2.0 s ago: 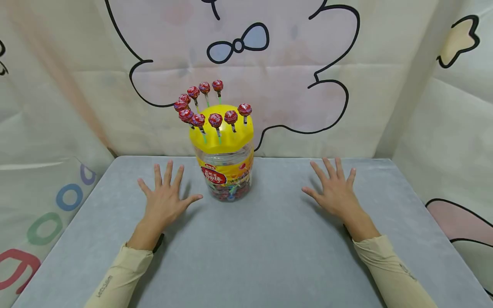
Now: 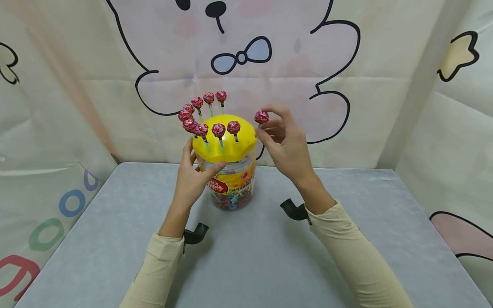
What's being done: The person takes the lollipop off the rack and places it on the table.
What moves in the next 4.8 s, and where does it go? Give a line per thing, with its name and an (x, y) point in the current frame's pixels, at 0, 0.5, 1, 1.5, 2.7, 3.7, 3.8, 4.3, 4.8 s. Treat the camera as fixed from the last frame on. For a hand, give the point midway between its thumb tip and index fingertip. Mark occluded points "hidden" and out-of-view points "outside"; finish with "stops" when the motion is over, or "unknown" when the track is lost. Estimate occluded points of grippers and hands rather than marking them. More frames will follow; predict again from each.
red lollipop with yellow stick: (261, 120) (275, 138) (278, 154) (275, 162) (277, 168) (274, 179) (274, 180) (272, 185) (271, 188)
right hand: (262, 120) (276, 137) (278, 154) (276, 159) (278, 166) (277, 176) (276, 176) (274, 182) (274, 183)

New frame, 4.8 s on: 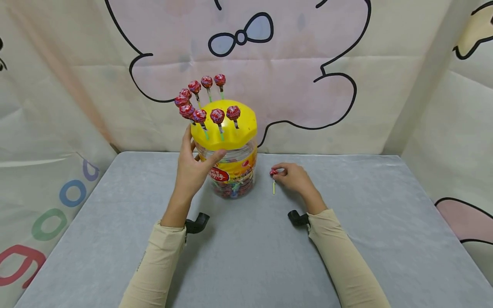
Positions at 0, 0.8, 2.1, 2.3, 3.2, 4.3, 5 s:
red lollipop with yellow stick: (234, 115) (234, 115) (234, 115) (234, 115) (242, 103) (291, 141) (292, 147)
right hand: (276, 172) (257, 148) (255, 145) (260, 140) (247, 103) (290, 137) (292, 144)

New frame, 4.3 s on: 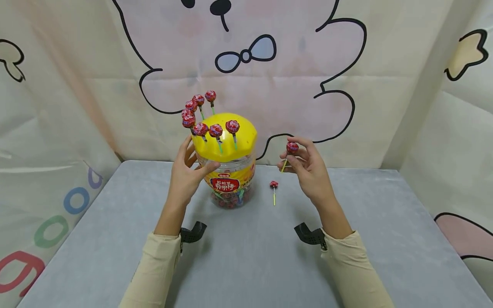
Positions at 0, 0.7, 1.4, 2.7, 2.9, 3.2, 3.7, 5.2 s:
red lollipop with yellow stick: (291, 151) (292, 158) (295, 162) (290, 176) (289, 178) (287, 181) (286, 185) hidden
right hand: (291, 148) (292, 155) (295, 159) (291, 173) (290, 175) (288, 179) (287, 183) (256, 160)

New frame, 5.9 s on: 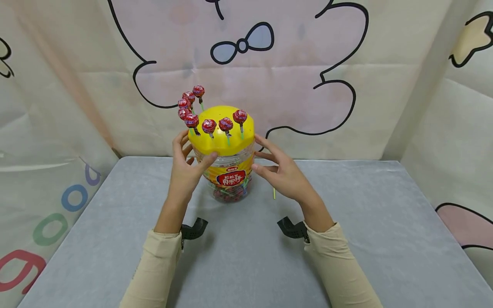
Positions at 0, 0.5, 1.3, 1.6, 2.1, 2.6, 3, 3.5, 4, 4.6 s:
red lollipop with green stick: (240, 120) (240, 120) (240, 120) (250, 113) (254, 104) (274, 121) (285, 135) (292, 146) stops
right hand: (255, 151) (255, 151) (265, 134) (255, 111) (256, 104) (275, 119) (285, 133) (292, 143) stops

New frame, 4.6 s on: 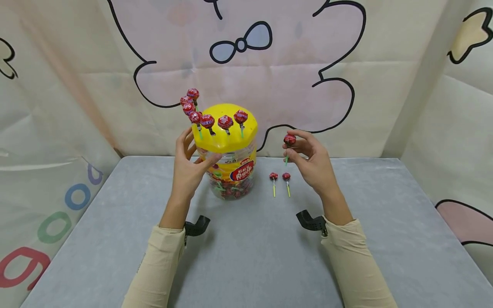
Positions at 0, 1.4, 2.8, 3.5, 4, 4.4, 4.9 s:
red lollipop with green stick: (289, 144) (295, 145) (304, 150) (303, 153) (303, 156) (303, 157) (301, 165)
right hand: (290, 142) (297, 142) (305, 147) (305, 150) (305, 153) (306, 153) (303, 161)

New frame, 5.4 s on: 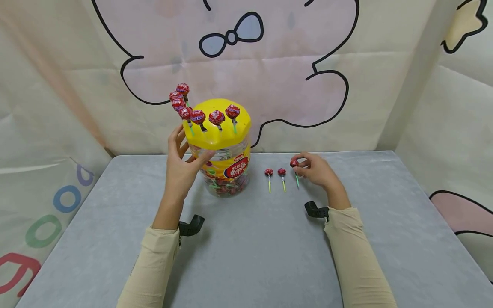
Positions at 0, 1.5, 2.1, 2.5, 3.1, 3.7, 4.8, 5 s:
right hand: (296, 166) (267, 144) (252, 149) (251, 150) (252, 149) (251, 152) (256, 111) (249, 104)

